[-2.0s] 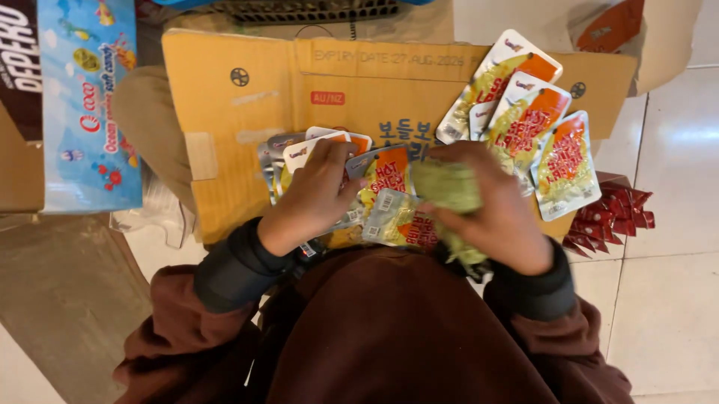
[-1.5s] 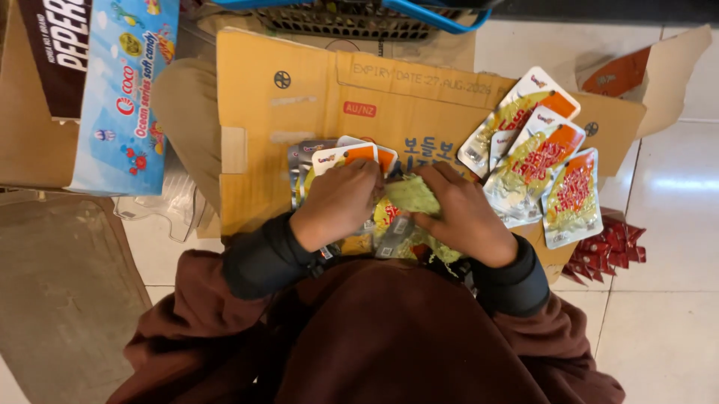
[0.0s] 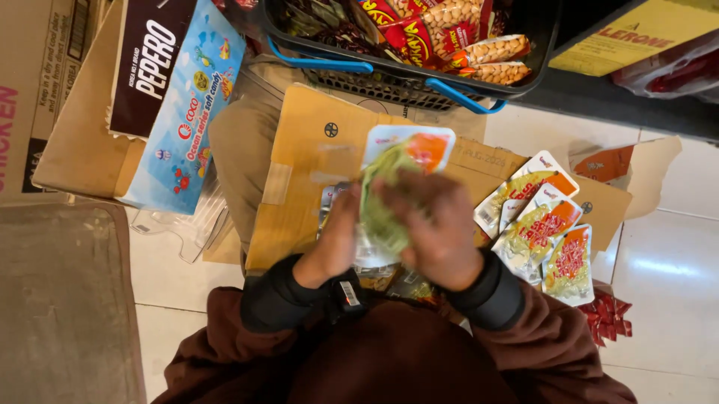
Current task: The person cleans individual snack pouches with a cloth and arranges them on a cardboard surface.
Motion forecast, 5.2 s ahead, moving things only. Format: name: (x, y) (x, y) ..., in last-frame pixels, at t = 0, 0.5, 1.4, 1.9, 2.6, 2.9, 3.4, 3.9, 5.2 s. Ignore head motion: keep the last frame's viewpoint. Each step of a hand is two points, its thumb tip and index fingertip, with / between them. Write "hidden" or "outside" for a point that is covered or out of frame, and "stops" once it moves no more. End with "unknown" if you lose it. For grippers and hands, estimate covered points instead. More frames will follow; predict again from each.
green cloth: (390, 202) (403, 184) (372, 238) (483, 161) (364, 229) (404, 188) (384, 208) (414, 177) (480, 234)
hot spicy latiao pouch: (402, 180) (391, 215) (374, 176) (388, 182) (358, 162) (372, 184) (365, 170) (377, 199) (446, 166)
left hand: (354, 188)/(388, 185) (362, 197)/(399, 193) (324, 176)/(364, 158) (346, 181)/(371, 168) (315, 169)/(382, 140) (337, 185)/(383, 160) (321, 178)/(378, 163) (347, 188)/(392, 179) (429, 171)/(424, 145)
right hand: (390, 223)/(383, 177) (401, 208)/(397, 162) (384, 247)/(355, 223) (469, 149)/(479, 120) (373, 237)/(359, 211) (390, 204)/(399, 162) (389, 231)/(377, 194) (404, 189)/(413, 149) (467, 218)/(469, 196)

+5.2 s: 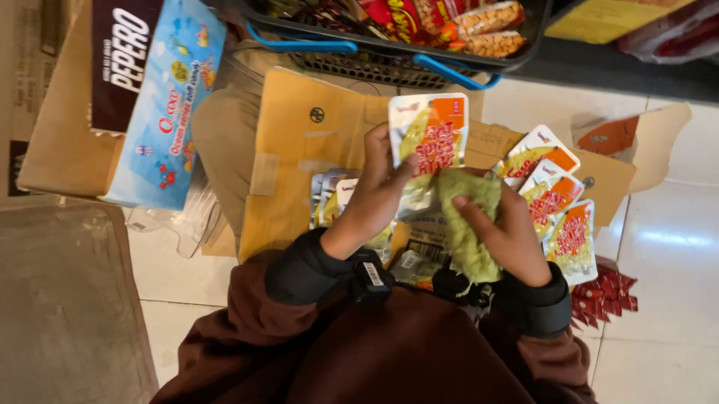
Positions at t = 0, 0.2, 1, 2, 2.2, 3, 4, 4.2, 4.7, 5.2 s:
green cloth: (470, 219) (486, 225) (481, 229) (411, 237) (418, 230) (357, 194) (390, 169) (363, 211) (456, 172) (373, 211)
hot spicy latiao pouch: (428, 151) (460, 152) (463, 149) (488, 121) stops
hot spicy latiao pouch: (357, 204) (357, 204) (357, 204) (367, 239) (360, 216) (340, 157) (361, 199) (357, 147) (372, 177) (372, 166)
left hand: (412, 158)/(406, 130) (439, 183)/(428, 133) (450, 197)/(436, 150) (353, 224)/(361, 214) (330, 215)/(343, 198) (319, 197)/(337, 175) (340, 188)/(374, 167) (314, 170)/(356, 156) (347, 181)/(343, 133) (314, 175)/(381, 160)
right hand: (455, 203)/(456, 180) (477, 200)/(477, 184) (471, 204)/(480, 176) (384, 220)/(387, 192) (395, 215)/(393, 186) (360, 221)/(353, 186) (395, 198)/(378, 151) (370, 225)/(352, 203) (450, 168)/(458, 142) (382, 229)/(370, 198)

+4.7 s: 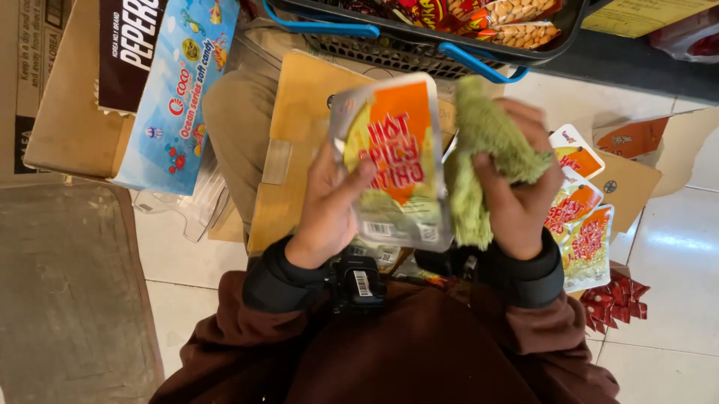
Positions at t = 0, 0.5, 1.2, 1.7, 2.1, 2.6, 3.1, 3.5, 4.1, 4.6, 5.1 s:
green cloth: (485, 159) (395, 195) (402, 203) (574, 199) (532, 208) (537, 210) (606, 277) (581, 264) (558, 257) (575, 238) (574, 258)
hot spicy latiao pouch: (393, 160) (394, 149) (393, 132) (500, 136) (484, 157) (476, 154) (478, 162) (482, 163) (484, 167) (493, 160) (499, 140)
hot spicy latiao pouch: (571, 204) (571, 204) (571, 204) (571, 204) (571, 204) (571, 204) (571, 204) (585, 208) (545, 195) (586, 170) (537, 180)
hot spicy latiao pouch: (588, 247) (588, 247) (588, 247) (588, 247) (588, 247) (588, 247) (583, 228) (596, 211) (560, 200) (528, 191) (475, 219)
left hand: (370, 163)/(368, 111) (334, 155)/(405, 143) (339, 135)/(416, 116) (479, 175)/(477, 128) (476, 187)/(466, 134) (468, 195)/(456, 148) (466, 202)/(460, 152) (468, 204)/(458, 153) (469, 205)/(462, 152) (481, 201)/(475, 146) (470, 206)/(472, 150)
right hand: (479, 155)/(491, 127) (402, 215)/(392, 181) (393, 242)/(390, 194) (531, 193)/(561, 158) (507, 201)/(521, 171) (511, 205)/(523, 176) (581, 262)/(622, 236) (544, 246)/(598, 220) (533, 225)/(580, 213) (556, 210)/(580, 197) (551, 231)/(573, 216)

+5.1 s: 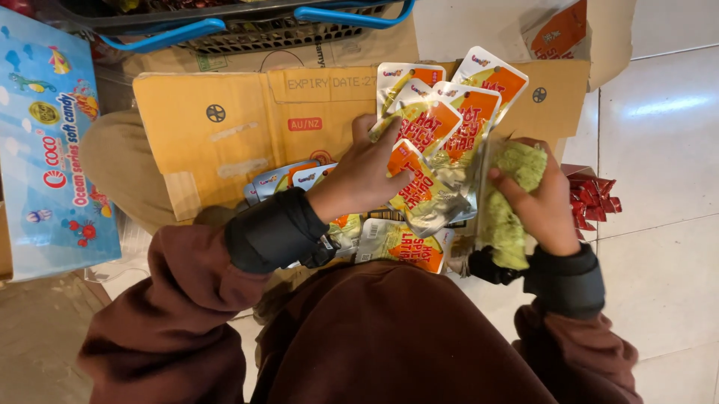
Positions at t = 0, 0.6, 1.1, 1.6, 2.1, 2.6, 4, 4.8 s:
green cloth: (512, 200) (480, 234) (470, 221) (460, 220) (473, 202) (495, 201) (460, 127) (460, 127)
hot spicy latiao pouch: (404, 81) (404, 81) (404, 81) (404, 81) (515, 83) (564, 87) outside outside
hot spicy latiao pouch: (413, 99) (409, 101) (413, 108) (445, 122) (456, 116) (485, 118) (106, 42) (76, 90)
hot spicy latiao pouch: (490, 81) (490, 81) (490, 81) (490, 81) (526, 83) (536, 74) outside outside
hot spicy latiao pouch: (466, 126) (466, 126) (466, 126) (446, 150) (458, 136) (481, 133) hidden hidden
hot spicy latiao pouch: (420, 185) (417, 184) (428, 176) (423, 183) (441, 171) (463, 165) (238, 127) (188, 141)
orange and white snack display carton: (580, 36) (580, 36) (580, 36) (580, 36) (580, 36) (580, 36) (607, 20) (515, 61)
left hand: (408, 175)/(391, 118) (399, 195)/(388, 175) (397, 171)/(385, 101) (408, 172)/(406, 107) (421, 162)/(407, 91) (446, 157)/(434, 106) (187, 122)/(138, 58) (143, 152)/(83, 104)
right hand: (495, 173)/(512, 149) (455, 219)/(464, 181) (443, 197)/(487, 160) (440, 192)/(466, 159) (453, 180)/(485, 151) (475, 181)/(505, 154) (613, 57)/(618, 33) unknown

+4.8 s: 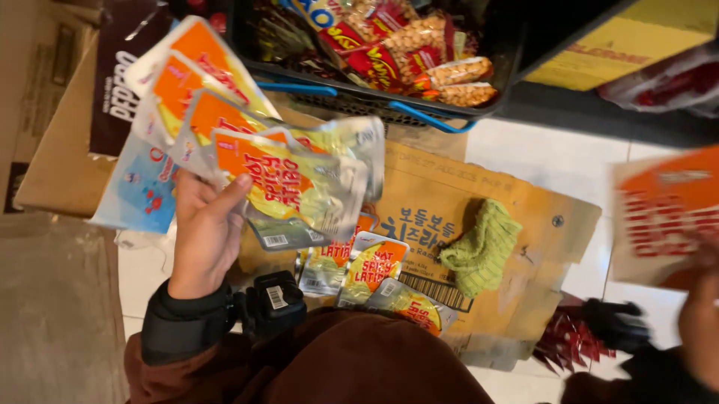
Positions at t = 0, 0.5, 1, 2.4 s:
hot spicy latiao pouch: (185, 103) (150, 140) (113, 145) (202, 114)
hot spicy latiao pouch: (225, 121) (233, 130) (216, 128) (331, 111)
hot spicy latiao pouch: (202, 65) (195, 93) (167, 94) (286, 49)
hot spicy latiao pouch: (288, 183) (300, 181) (291, 163) (391, 177)
orange and white snack display carton: (543, 206) (460, 217) (412, 199) (437, 235)
left hand: (247, 177)/(221, 130) (255, 185)/(235, 145) (246, 176)/(250, 141) (340, 178)/(304, 122)

